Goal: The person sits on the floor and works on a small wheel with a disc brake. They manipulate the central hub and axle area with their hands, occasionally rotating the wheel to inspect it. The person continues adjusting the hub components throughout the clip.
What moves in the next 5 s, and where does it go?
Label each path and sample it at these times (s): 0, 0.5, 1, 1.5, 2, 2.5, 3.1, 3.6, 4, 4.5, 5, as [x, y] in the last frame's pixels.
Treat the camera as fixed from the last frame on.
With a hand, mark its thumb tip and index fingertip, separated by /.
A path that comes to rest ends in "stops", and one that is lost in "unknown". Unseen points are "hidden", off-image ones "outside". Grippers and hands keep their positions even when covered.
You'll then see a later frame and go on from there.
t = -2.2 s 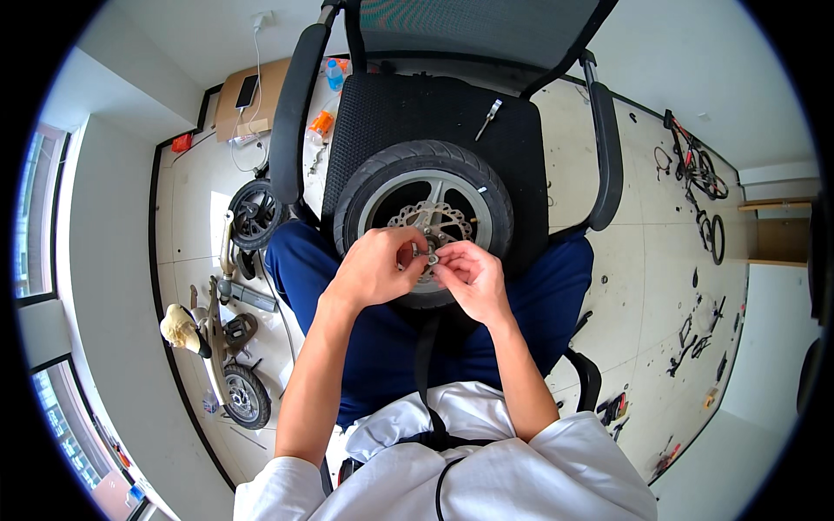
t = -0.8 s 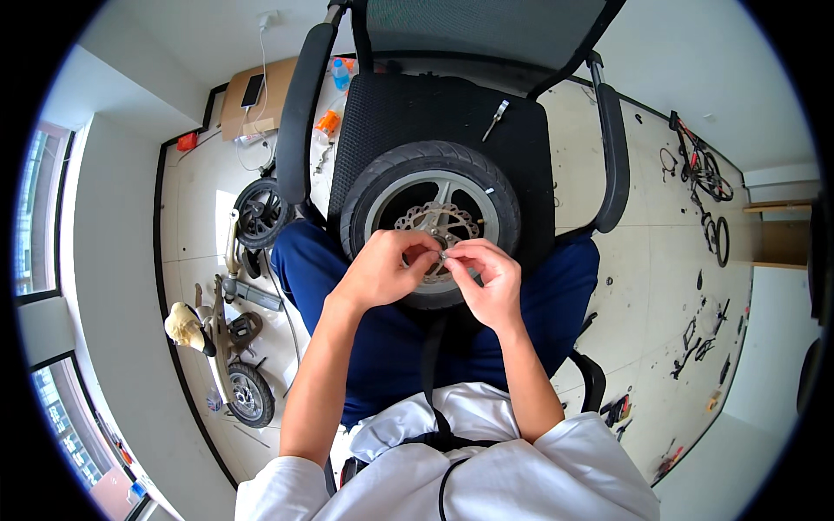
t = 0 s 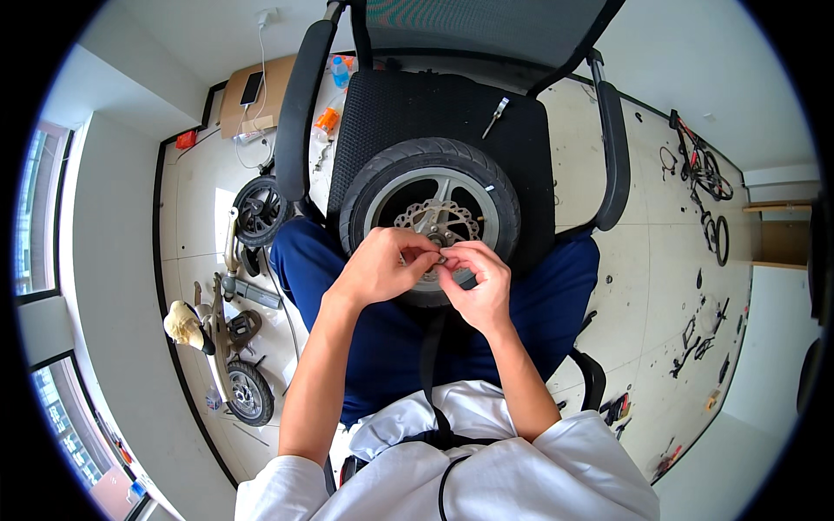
right hand: [441, 268]/[443, 251] [445, 259]/[443, 250] [445, 259]/[443, 251] [443, 257]/[441, 252] [439, 265]/[441, 252] [438, 269]/[440, 255] [442, 263]/[440, 251] [444, 260]/[434, 247] [446, 259]/[437, 250] [446, 282]/[451, 265] [445, 300]/[445, 278]

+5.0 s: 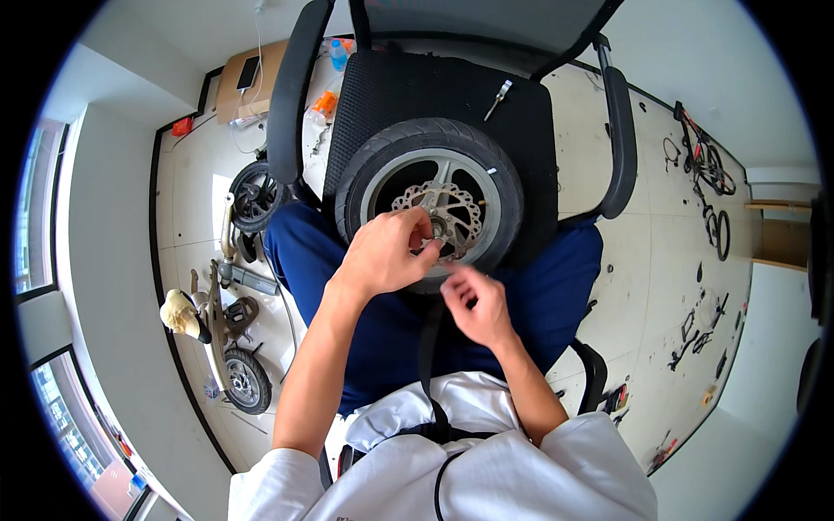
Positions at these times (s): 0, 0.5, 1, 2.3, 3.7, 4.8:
left hand: [432, 248]/[419, 240] [418, 243]/[415, 236] [433, 247]/[416, 243] [421, 250]/[412, 244] [414, 242]/[418, 233] [417, 249]/[420, 240]
right hand: [443, 288]/[444, 265] [435, 305]/[435, 299] [443, 293]/[443, 279] [457, 261]/[459, 236] [432, 283]/[436, 268] [441, 260]/[443, 230]

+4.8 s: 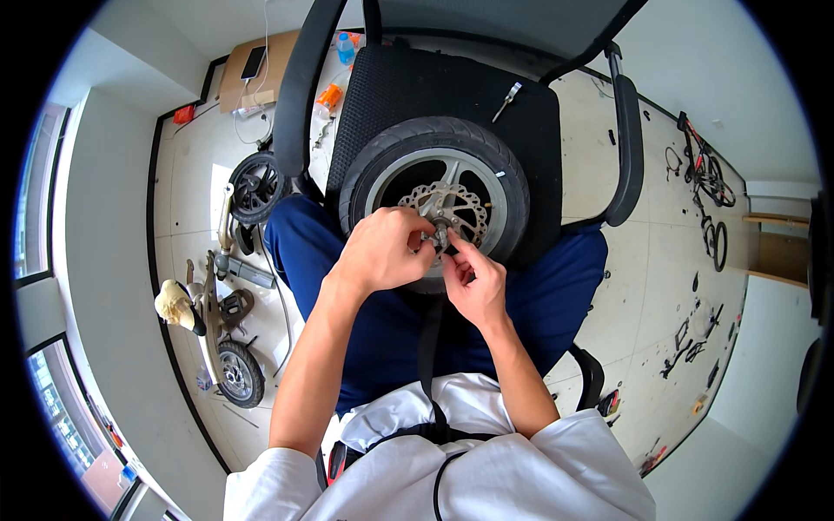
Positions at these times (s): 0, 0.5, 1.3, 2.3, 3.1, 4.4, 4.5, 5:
right hand: [445, 259]/[448, 229] [446, 258]/[453, 230] [450, 259]/[454, 230] [444, 269]/[450, 233] [443, 265]/[449, 233] [457, 239]/[443, 218] [453, 253]/[447, 219] [447, 272]/[451, 253]

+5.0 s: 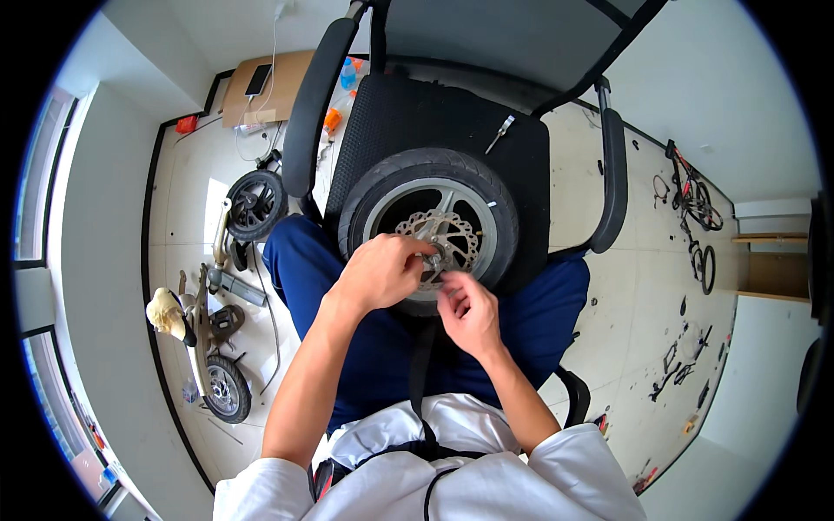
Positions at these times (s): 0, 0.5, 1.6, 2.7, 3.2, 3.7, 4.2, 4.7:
small metal wrench: [427, 257] [431, 261] [419, 260] [423, 269] [409, 274] [397, 278] [411, 283] [410, 290]
left hand: [410, 261]/[427, 252] [410, 265]/[430, 251] [411, 274]/[428, 250] [421, 281]/[425, 261] [436, 271]/[431, 264] [414, 280]/[415, 268] [429, 285]/[418, 281] [434, 292]/[421, 284]
right hand: [438, 296]/[442, 278] [433, 266]/[441, 259] [441, 293]/[450, 267] [437, 278]/[443, 260] [436, 268]/[433, 247] [472, 294]/[470, 292] [475, 289]/[470, 288] [475, 288]/[471, 287]

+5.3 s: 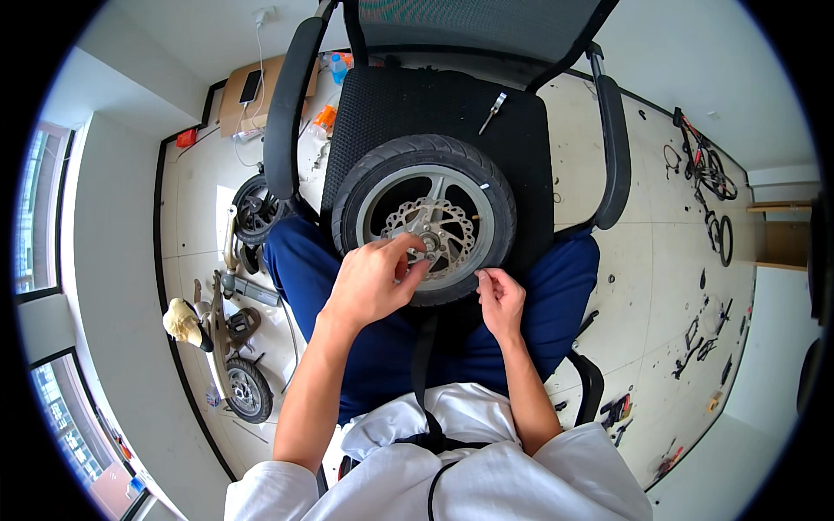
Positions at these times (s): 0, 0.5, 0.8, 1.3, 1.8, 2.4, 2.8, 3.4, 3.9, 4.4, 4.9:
small metal wrench: [413, 258] [415, 278] [416, 289] [416, 258] [424, 270] [414, 261] stops
left hand: [420, 266]/[417, 253] [420, 265]/[417, 262] [414, 297]/[407, 292] [399, 270]/[409, 253] [411, 280]/[439, 244] [396, 273]/[398, 267] [401, 275]/[415, 257] [417, 275]/[422, 259] [421, 269]/[421, 264] stops
right hand: [481, 273]/[477, 273] [458, 276]/[458, 273] [435, 281]/[450, 239] [417, 305]/[425, 295] [447, 277]/[436, 266] [463, 247]/[424, 238] [461, 248]/[423, 239] [446, 255]/[426, 240] [439, 260]/[437, 253] [432, 253]/[430, 249] [438, 257]/[433, 249]

